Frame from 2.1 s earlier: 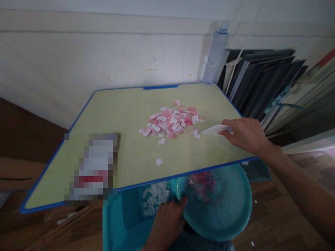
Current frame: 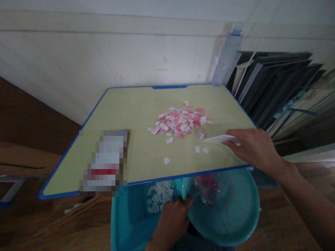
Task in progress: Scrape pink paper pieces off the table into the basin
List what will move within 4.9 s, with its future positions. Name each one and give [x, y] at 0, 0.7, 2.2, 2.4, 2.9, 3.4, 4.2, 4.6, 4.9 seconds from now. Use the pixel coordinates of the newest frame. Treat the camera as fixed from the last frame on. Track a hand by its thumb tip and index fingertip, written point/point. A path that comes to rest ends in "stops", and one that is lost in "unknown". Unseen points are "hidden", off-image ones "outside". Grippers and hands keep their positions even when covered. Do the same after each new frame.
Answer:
white plastic scraper: [221, 139] [211, 144] [189, 138] [206, 148] [168, 157] [165, 151] [145, 175] [192, 132] [180, 137]
white paper piece: [167, 160] [167, 160] [167, 160] [167, 160] [162, 163] [158, 166] hidden hidden hidden
white paper piece: [197, 149] [197, 149] [197, 149] [197, 149] [156, 171] [154, 173] hidden hidden hidden
right hand: [225, 140]/[227, 143] [220, 144]/[220, 147] [191, 138]/[189, 128] [212, 147]/[207, 140] [179, 152]/[174, 149] [169, 150]/[165, 140] [156, 169]/[153, 167] [192, 132]/[193, 122] [188, 138]/[187, 133]

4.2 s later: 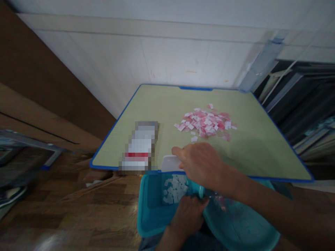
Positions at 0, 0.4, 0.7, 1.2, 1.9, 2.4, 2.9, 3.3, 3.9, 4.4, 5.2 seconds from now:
white plastic scraper: [173, 164] [218, 133] [205, 136] [213, 133] [208, 138] [214, 139] [214, 147] [201, 139] [206, 144] [204, 142] [194, 149]
right hand: [183, 161]/[180, 159] [218, 133]/[219, 124] [214, 138]/[212, 134] [217, 135]/[219, 126] [215, 140]/[215, 131] [219, 141]/[219, 132] [224, 147]/[219, 142] [210, 139]/[207, 134] [216, 144]/[213, 143] [213, 143]/[211, 139] [204, 144]/[203, 146]

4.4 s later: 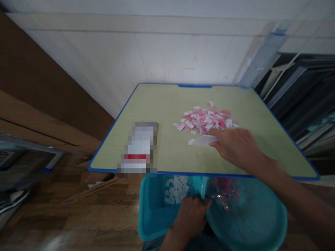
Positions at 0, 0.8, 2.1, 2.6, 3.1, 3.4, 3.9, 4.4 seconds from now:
white plastic scraper: [205, 141] [195, 149] [195, 167] [229, 165] [250, 146] [260, 136] [250, 149] [252, 159]
left hand: [202, 215]/[210, 203] [202, 216]/[210, 203] [202, 215]/[209, 203] [201, 215]/[209, 202] [200, 213]/[207, 198] stops
right hand: [215, 142]/[212, 138] [205, 143]/[203, 145] [200, 161]/[203, 166] [235, 164]/[234, 168] unknown

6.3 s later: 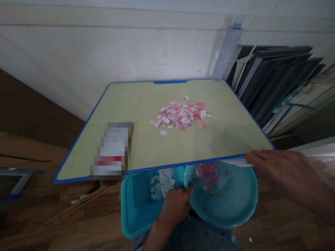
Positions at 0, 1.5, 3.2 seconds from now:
white plastic scraper: [238, 162] hidden [220, 121]

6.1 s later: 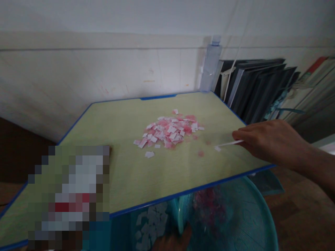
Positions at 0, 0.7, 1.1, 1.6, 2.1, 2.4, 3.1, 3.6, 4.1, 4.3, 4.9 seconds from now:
white plastic scraper: [231, 143] [242, 151] [241, 156] [205, 172] [204, 165] [213, 161] [217, 168] [222, 163] [230, 159] [230, 159] [233, 161]
white paper piece: [218, 149] [219, 154] [218, 162] [186, 176] [188, 167] [194, 164] [196, 168] [203, 161] [209, 167] [209, 167] [208, 163]
right hand: [243, 140]/[241, 146] [252, 148]/[253, 154] [248, 153]/[251, 160] [218, 162]/[218, 172] [222, 158]/[213, 164] [230, 157]/[221, 163] [234, 161]/[225, 169] [244, 158]/[231, 166] [238, 161]/[236, 161] [235, 158]/[234, 162] [243, 159]/[239, 163]

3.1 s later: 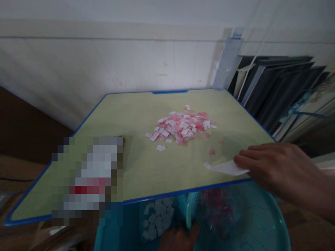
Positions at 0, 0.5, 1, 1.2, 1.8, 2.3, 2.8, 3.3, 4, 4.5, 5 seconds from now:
white plastic scraper: [230, 167] [236, 163] [244, 159] [245, 160] [246, 161] [251, 162] [239, 170] [223, 175] [192, 161] [175, 172] [165, 180]
white paper piece: [207, 165] [215, 159] [221, 166] [221, 165] [219, 162] [221, 164] [221, 164] [201, 172] [166, 182] [159, 192] [153, 197]
right hand: [251, 162]/[240, 169] [262, 160]/[246, 166] [254, 162]/[251, 162] [251, 158]/[249, 163] [259, 161]/[253, 164] [268, 163]/[261, 168] [257, 169]/[248, 176] [245, 170]/[239, 183] [199, 161]/[190, 154] [185, 171]/[180, 164] [179, 172]/[171, 170]

